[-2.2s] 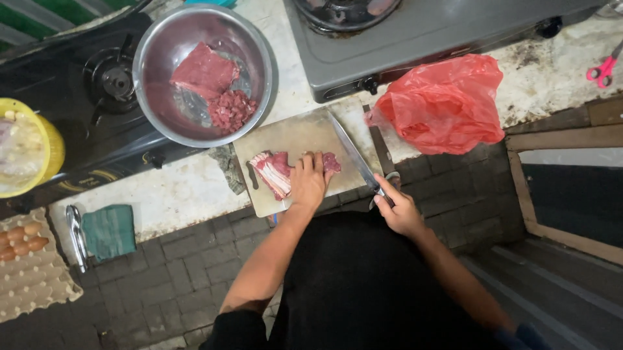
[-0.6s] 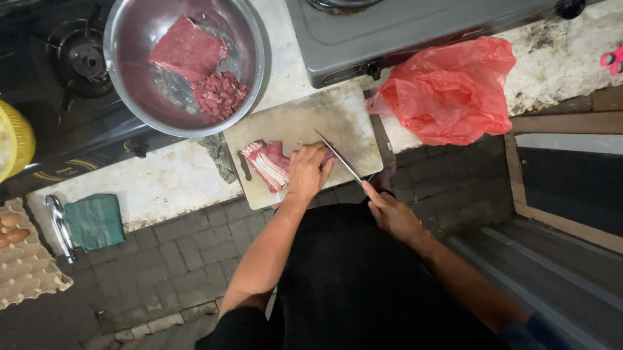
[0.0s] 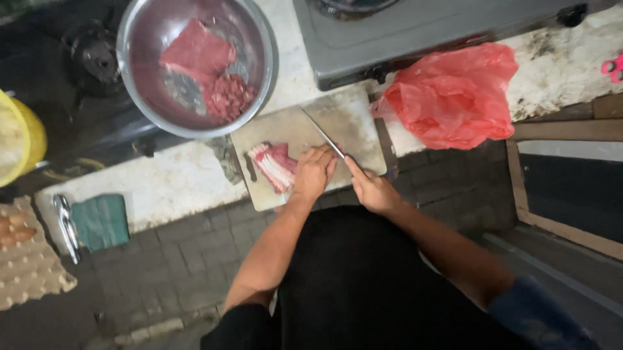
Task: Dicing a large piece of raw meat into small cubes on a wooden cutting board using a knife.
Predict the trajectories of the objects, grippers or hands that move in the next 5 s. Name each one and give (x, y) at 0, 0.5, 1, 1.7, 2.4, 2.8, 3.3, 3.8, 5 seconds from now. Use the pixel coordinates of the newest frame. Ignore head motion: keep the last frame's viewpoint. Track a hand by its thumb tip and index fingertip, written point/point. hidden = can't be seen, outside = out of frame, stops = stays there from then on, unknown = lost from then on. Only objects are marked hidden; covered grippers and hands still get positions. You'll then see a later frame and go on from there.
kitchen knife: (333, 145) (343, 160) (358, 182) (328, 149) (348, 154) (336, 164) (346, 172) (319, 148) (340, 161)
right hand: (354, 180)/(346, 159) (364, 194)/(354, 171) (387, 221)/(374, 196) (350, 185)/(340, 163) (369, 188)/(362, 163) (359, 196)/(348, 173) (369, 207)/(356, 185) (344, 182)/(332, 160) (365, 195)/(355, 174)

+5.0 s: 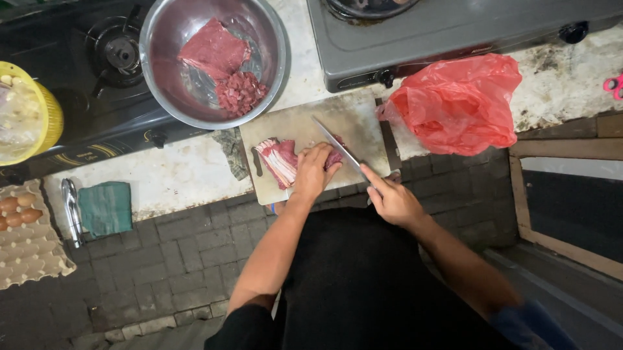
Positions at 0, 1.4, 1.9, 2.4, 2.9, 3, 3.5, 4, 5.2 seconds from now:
kitchen knife: (347, 156) (328, 145) (350, 166) (347, 152) (352, 162) (348, 164) (348, 169) (320, 144) (338, 165)
left hand: (341, 164)/(333, 148) (335, 162)/(334, 159) (334, 159)/(331, 162) (336, 159)/(332, 154) (336, 165)/(327, 152) (335, 162)/(327, 155) (332, 162)/(328, 158) (328, 158)/(326, 158) (327, 164)/(325, 161)
right hand: (369, 190)/(360, 168) (349, 178)/(339, 157) (372, 199)/(361, 176) (365, 184)/(359, 161) (371, 197)/(364, 173) (369, 198)/(361, 177) (375, 205)/(364, 183) (344, 176)/(330, 155) (365, 199)/(355, 178)

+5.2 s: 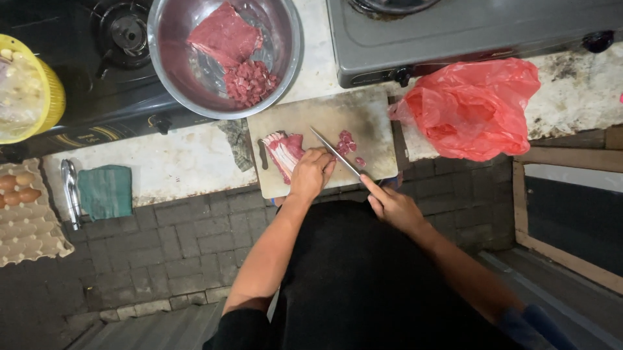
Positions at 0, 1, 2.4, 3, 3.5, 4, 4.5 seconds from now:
kitchen knife: (347, 163) (334, 153) (361, 165) (359, 172) (359, 174) (354, 170) (339, 152)
right hand: (371, 200)/(363, 178) (354, 188)/(344, 165) (378, 201)/(372, 175) (380, 206)/(373, 181) (380, 210)/(375, 185) (374, 203)/(367, 180) (356, 185)/(348, 161)

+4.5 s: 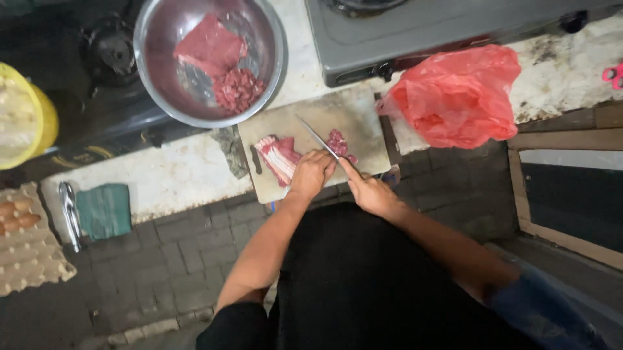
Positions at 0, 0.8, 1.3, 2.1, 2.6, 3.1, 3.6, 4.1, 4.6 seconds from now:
kitchen knife: (330, 151) (340, 162) (342, 167) (323, 142) (336, 154) (343, 160) (351, 166) (389, 174) (355, 163)
left hand: (335, 161)/(333, 161) (329, 163)/(327, 158) (330, 165)/(331, 163) (331, 162)/(332, 159) (320, 154)/(319, 153) (316, 155)/(319, 150) (349, 174)/(351, 157) (330, 159)/(329, 135) (341, 166)/(332, 132)
right hand: (350, 182)/(339, 159) (364, 197)/(355, 171) (366, 200)/(356, 177) (347, 179)/(336, 153) (360, 190)/(349, 165) (368, 190)/(357, 169) (378, 197)/(369, 183) (415, 203)/(406, 193) (375, 187)/(368, 178)

